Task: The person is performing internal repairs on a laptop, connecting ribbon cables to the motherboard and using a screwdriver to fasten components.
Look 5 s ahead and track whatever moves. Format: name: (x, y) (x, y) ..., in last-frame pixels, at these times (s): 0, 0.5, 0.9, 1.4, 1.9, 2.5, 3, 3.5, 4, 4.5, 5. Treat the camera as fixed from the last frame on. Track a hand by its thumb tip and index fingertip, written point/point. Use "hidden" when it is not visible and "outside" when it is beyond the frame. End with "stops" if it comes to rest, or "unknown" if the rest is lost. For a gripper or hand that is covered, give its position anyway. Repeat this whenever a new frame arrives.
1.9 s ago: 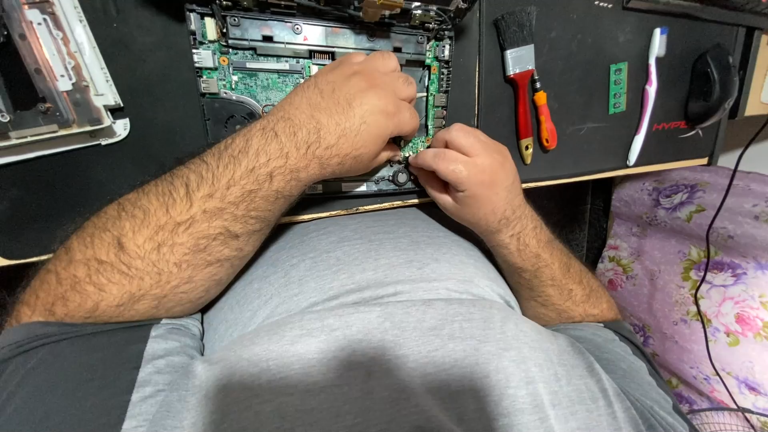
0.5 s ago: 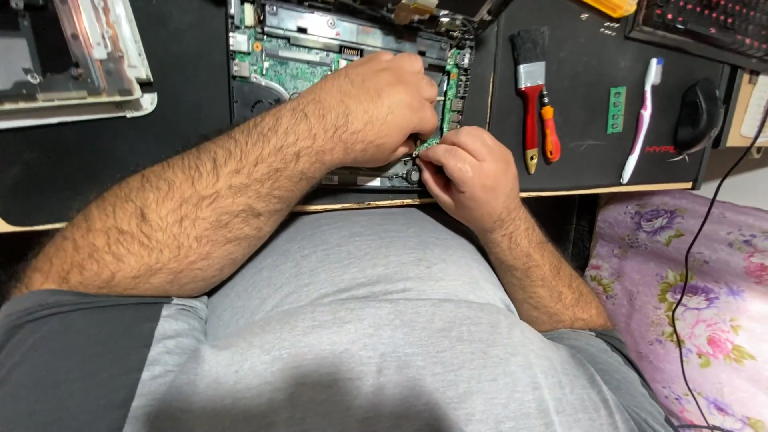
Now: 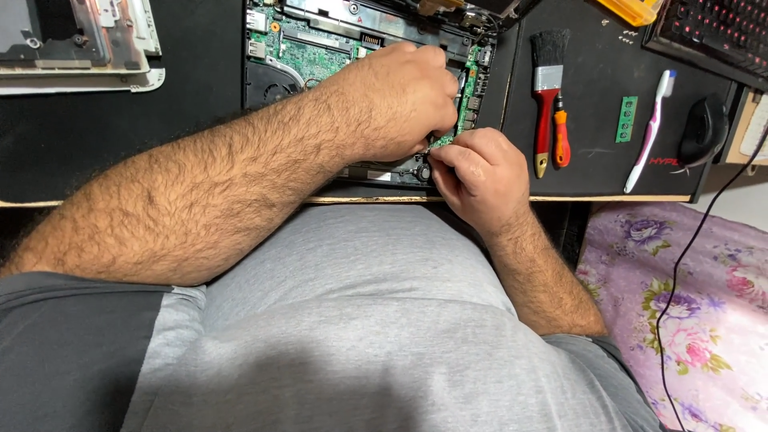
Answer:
left hand: (425, 135)/(427, 132) (432, 155)/(425, 127) (416, 132)/(422, 133) (421, 120)/(423, 129) (420, 128)/(423, 129) (431, 156)/(424, 129) (438, 154)/(423, 130) (441, 157)/(426, 133) (436, 154)/(442, 130) stops
right hand: (431, 153)/(436, 150) (431, 151)/(436, 148) (436, 151)/(433, 155) (441, 157)/(441, 158) (440, 154)/(440, 157) (447, 151)/(451, 155) (447, 154)/(451, 155) (448, 151)/(452, 154) (441, 155)/(446, 157) (436, 155)/(445, 157) (453, 162)/(457, 164)

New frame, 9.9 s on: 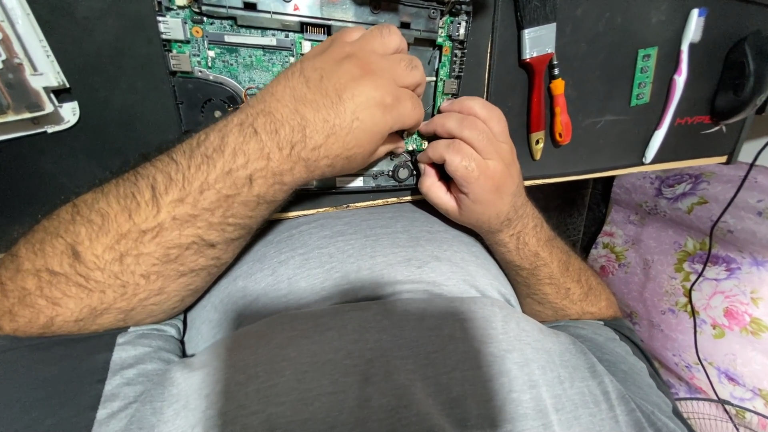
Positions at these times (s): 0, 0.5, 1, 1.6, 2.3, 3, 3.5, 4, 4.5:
left hand: (403, 148)/(398, 124) (406, 130)/(397, 124) (400, 130)/(407, 110) (405, 154)/(410, 110) (418, 145)/(416, 116) (408, 143)/(403, 118) (411, 127)/(410, 121) (420, 113)/(409, 123) (403, 122)/(401, 122)
right hand: (426, 154)/(427, 155) (424, 153)/(428, 155) (427, 149)/(433, 151) (432, 153)/(438, 153) (448, 149)/(449, 152) (437, 152)/(444, 149) (433, 153)/(434, 154) (427, 152)/(430, 154) (424, 154)/(427, 155)

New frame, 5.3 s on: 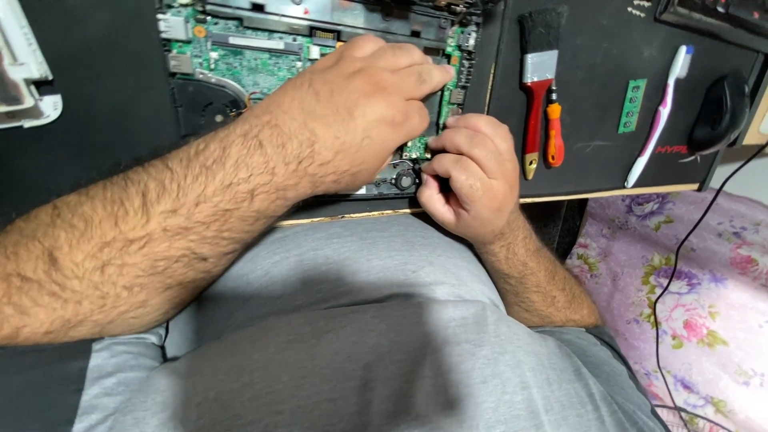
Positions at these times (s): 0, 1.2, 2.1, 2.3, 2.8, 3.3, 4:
left hand: (396, 136)/(403, 132) (400, 124)/(393, 128) (407, 157)/(397, 141) (415, 142)/(399, 142) (413, 150)/(401, 139) (411, 148)/(404, 136) (410, 159)/(402, 138)
right hand: (427, 168)/(430, 166) (433, 167)/(437, 169) (429, 169)/(434, 170) (430, 170)/(437, 173) (437, 172)/(440, 174) (437, 166)/(443, 169) (442, 154)/(455, 120)

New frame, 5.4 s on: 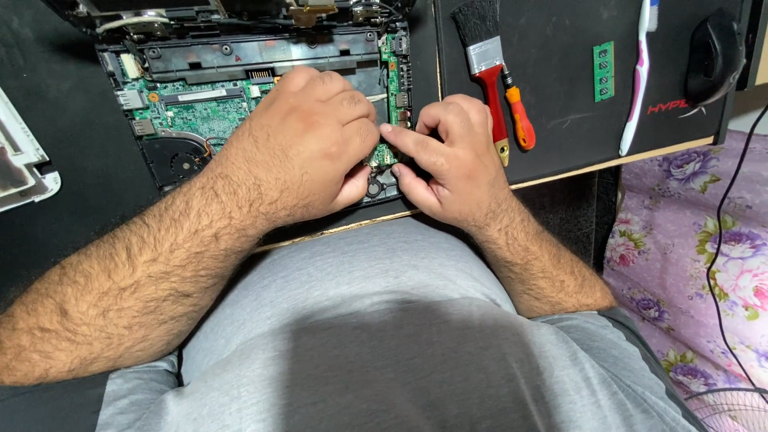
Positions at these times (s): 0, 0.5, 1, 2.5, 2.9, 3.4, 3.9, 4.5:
narrow green laptop port board: (392, 104) (394, 105) (423, 109) (417, 115) (423, 116) (424, 113) (442, 107) (440, 106)
left hand: (368, 165)/(359, 136) (370, 180)/(359, 145) (395, 199)/(368, 100) (407, 205)/(369, 114) (391, 203)/(364, 126) (389, 199)/(385, 104) (381, 195)/(375, 121) (362, 144)/(351, 143)
right hand: (395, 160)/(387, 129) (394, 165)/(381, 144) (404, 166)/(399, 145) (404, 175)/(399, 153) (410, 173)/(404, 153) (410, 175)/(407, 154) (422, 165)/(419, 142) (430, 163)/(423, 140)

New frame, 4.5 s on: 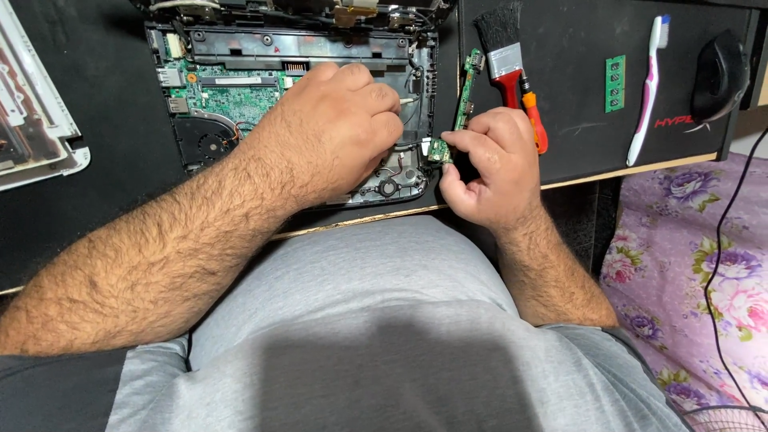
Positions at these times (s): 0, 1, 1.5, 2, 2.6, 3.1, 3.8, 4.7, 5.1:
narrow green laptop port board: (463, 107) (433, 148) stops
left hand: (386, 138)/(376, 137) (390, 161)/(380, 125) (386, 158)/(383, 122) (386, 157)/(383, 118) (380, 147)/(381, 123) (377, 135)/(383, 124) (383, 150)/(385, 122) (381, 147)/(384, 116) (389, 165)/(382, 132)
right hand: (450, 161)/(446, 138) (416, 83)/(420, 62) (415, 63)/(420, 63) (424, 63)/(429, 58) (438, 61)/(452, 62) (434, 53)/(441, 57) (418, 64)/(432, 75) (417, 59)/(422, 53) (425, 68)/(423, 57)

